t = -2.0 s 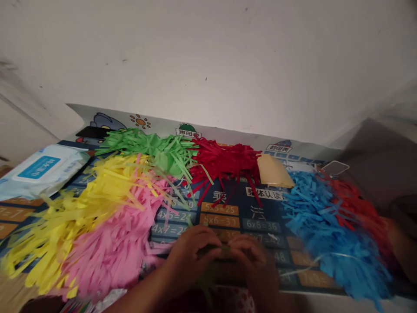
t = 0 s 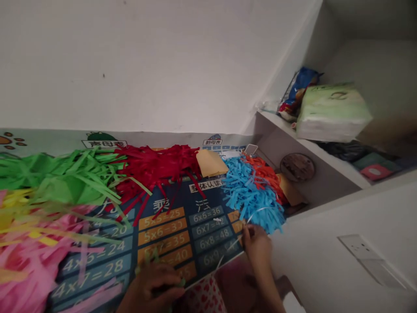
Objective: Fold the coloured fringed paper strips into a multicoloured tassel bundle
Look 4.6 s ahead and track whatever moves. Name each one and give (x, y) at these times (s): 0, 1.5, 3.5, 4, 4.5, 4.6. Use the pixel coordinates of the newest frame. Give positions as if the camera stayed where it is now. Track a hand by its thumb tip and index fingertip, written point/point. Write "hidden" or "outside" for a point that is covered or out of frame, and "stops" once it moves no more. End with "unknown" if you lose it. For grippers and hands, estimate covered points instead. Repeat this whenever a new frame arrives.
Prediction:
green fringed paper strip: (160, 280) (150, 302) (92, 212) (131, 214) stops
thin white string: hidden (133, 261) (117, 264) stops
left hand: (179, 292)/(176, 295) (133, 284)/(130, 283) (56, 171)/(56, 173) (114, 183)/(110, 176) (49, 281)/(45, 280) (33, 284)/(29, 290)

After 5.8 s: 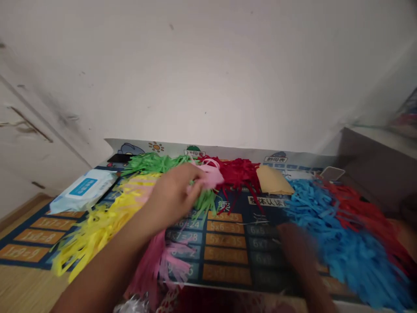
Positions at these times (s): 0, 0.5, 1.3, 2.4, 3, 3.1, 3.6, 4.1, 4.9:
pink fringed paper strip: (207, 177) (234, 217) (227, 242) (235, 235) (235, 235) (240, 236) (239, 234) (241, 233) (235, 230)
left hand: (198, 177)/(200, 177) (233, 243)/(236, 237) (211, 249)/(216, 243) (224, 227)/(222, 231) (225, 224)/(223, 227) (227, 226)/(227, 227) (228, 242)/(230, 237) (232, 239)/(234, 233) (223, 231)/(229, 233)
right hand: (282, 229)/(281, 235) (232, 231)/(226, 225) (247, 256)/(238, 256) (249, 231)/(249, 239) (249, 228)/(250, 234) (256, 228)/(255, 228) (259, 243)/(248, 234) (257, 237)/(249, 228) (248, 234)/(246, 234)

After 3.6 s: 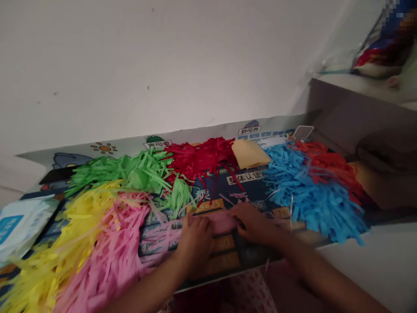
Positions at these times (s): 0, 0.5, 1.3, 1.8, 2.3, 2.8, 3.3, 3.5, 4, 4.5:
pink fringed paper strip: (222, 223) (223, 221) (217, 219) (217, 215) (220, 215) (225, 214) (219, 217) (218, 214) stops
left hand: (212, 234)/(213, 228) (215, 231)/(216, 224) (204, 226)/(211, 225) (204, 215)/(200, 224) (203, 218)/(207, 218) (207, 218)/(211, 219) (213, 223)/(213, 219) (209, 220)/(213, 219) (203, 219)/(207, 220) (202, 216)/(201, 218)
right hand: (242, 226)/(231, 220) (239, 220)/(230, 214) (230, 218)/(229, 219) (231, 209)/(236, 212) (239, 221)/(237, 221) (243, 211)/(242, 209) (226, 217)/(227, 217) (226, 222)/(226, 215) (228, 214)/(228, 215) (228, 209)/(232, 211)

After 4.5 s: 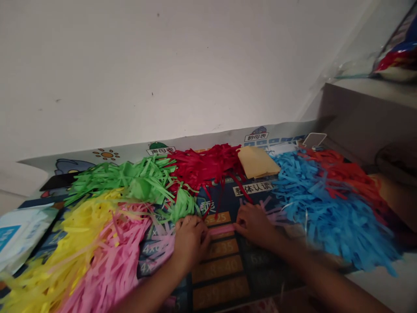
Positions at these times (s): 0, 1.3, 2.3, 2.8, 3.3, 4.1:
pink fringed paper strip: (222, 230) (221, 231) outside (217, 309) (203, 269) outside
left hand: (207, 232)/(206, 234) (210, 235)/(211, 237) outside/(222, 295) (213, 285)/(225, 290) (203, 251)/(208, 258) (201, 278)/(207, 281)
right hand: (235, 224)/(240, 227) (234, 224)/(237, 227) outside/(228, 307) (214, 280)/(218, 274) (274, 196)/(268, 198) (214, 270)/(216, 272)

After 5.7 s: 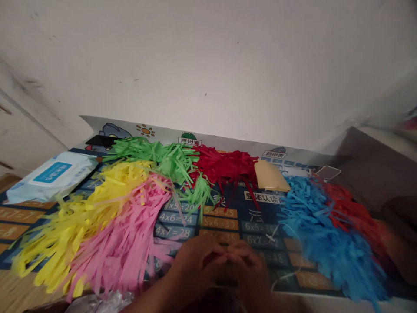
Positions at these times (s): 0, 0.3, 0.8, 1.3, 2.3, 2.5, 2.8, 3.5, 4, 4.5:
pink fringed paper strip: (215, 291) (220, 295) (229, 287) (218, 266) (212, 286) (211, 290) (214, 294) (214, 280) (214, 290) (217, 289)
thin white string: (290, 275) (290, 275) (290, 275) (278, 229) (282, 257) (282, 256) (282, 258) (287, 259) (284, 259) (277, 252)
left hand: (224, 260)/(225, 260) (223, 256)/(230, 262) (228, 257)/(234, 262) (232, 244)/(232, 250) (227, 255)/(224, 253) (223, 260)/(228, 258) (224, 264)/(228, 260) (228, 257)/(220, 251) (224, 265)/(227, 261) (226, 261)/(231, 262)
right hand: (229, 255)/(228, 260) (232, 256)/(228, 258) (236, 256)/(232, 259) (268, 242)/(263, 238) (227, 256)/(231, 253) (226, 258)/(228, 243) (231, 262)/(229, 249) (231, 251)/(228, 245) (229, 254)/(227, 248) (231, 257)/(227, 261)

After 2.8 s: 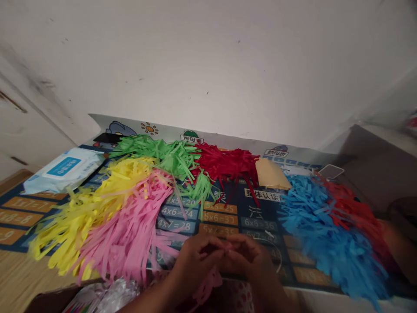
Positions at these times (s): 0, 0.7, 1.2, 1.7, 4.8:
pink fringed paper strip: (210, 280) (212, 267) (211, 276) (214, 276) hidden
left hand: (221, 253)/(225, 250) (225, 247)/(218, 242) (222, 255)/(224, 251) (223, 251)/(228, 252) (220, 232)/(221, 235)
right hand: (228, 251)/(226, 241) (228, 242)/(226, 236) (227, 244)/(225, 239) (228, 247)/(225, 252) (264, 235)/(263, 221)

